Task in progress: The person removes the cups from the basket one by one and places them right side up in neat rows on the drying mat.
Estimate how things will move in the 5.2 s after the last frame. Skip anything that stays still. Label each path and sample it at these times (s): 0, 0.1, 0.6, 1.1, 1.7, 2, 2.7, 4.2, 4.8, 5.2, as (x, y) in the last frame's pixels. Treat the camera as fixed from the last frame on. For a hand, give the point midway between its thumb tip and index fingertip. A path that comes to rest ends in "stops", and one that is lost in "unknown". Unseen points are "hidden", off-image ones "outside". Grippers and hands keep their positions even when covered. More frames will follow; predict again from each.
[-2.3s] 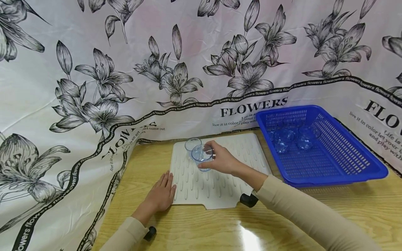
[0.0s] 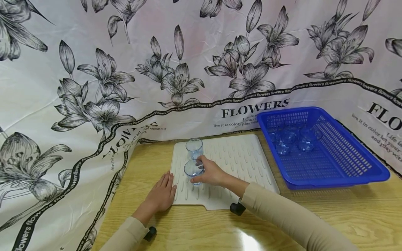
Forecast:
right hand: (197, 169) (197, 169) (196, 169) (203, 166) (216, 162) (229, 156) (259, 143) (313, 119) (311, 124) (312, 129)

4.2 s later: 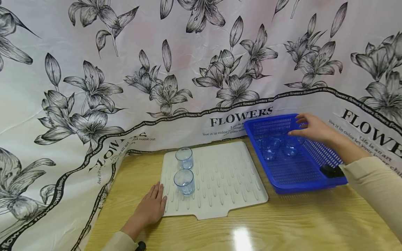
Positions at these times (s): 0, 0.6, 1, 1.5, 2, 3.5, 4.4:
clear blue glass cup: (291, 145) (291, 145) (291, 145) (291, 145) (290, 143) (292, 137) (298, 134)
right hand: (294, 125) (293, 129) (294, 134) (296, 138) (296, 140) (292, 131) (298, 129)

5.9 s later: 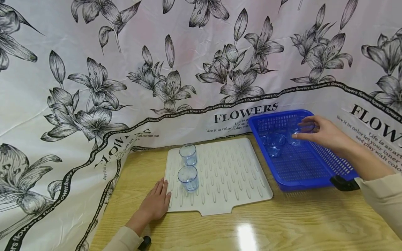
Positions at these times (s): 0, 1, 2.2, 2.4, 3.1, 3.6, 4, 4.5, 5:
clear blue glass cup: (300, 134) (285, 134) (256, 131) (250, 130) (233, 128) (226, 132) (222, 135) (219, 141) (216, 146)
right hand: (299, 127) (285, 130) (256, 128) (251, 126) (236, 125) (229, 129) (224, 134) (223, 137) (218, 144)

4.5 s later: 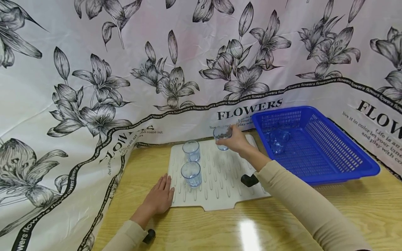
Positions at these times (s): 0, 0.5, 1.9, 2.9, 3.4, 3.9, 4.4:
clear blue glass cup: (222, 138) (219, 143) (219, 147) stops
right hand: (226, 134) (221, 141) (222, 143) (226, 143) (230, 140) (229, 135) (250, 127)

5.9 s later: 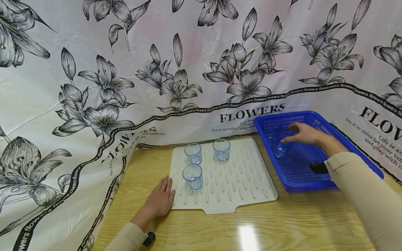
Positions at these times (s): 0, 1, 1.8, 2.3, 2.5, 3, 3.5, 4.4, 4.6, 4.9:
clear blue glass cup: (280, 147) (280, 147) (281, 145) (282, 144) (282, 143) (283, 142) (282, 140) stops
right hand: (287, 134) (283, 142) (283, 143) (284, 142) (284, 141) (285, 139) (284, 136) stops

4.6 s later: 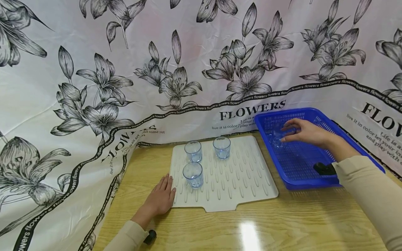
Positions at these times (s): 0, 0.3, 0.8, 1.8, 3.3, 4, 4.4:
clear blue glass cup: (281, 136) (281, 136) (281, 135) (279, 136) (273, 134) (263, 138) (258, 140)
right hand: (283, 132) (284, 132) (283, 131) (280, 130) (274, 129) (264, 135) (259, 136)

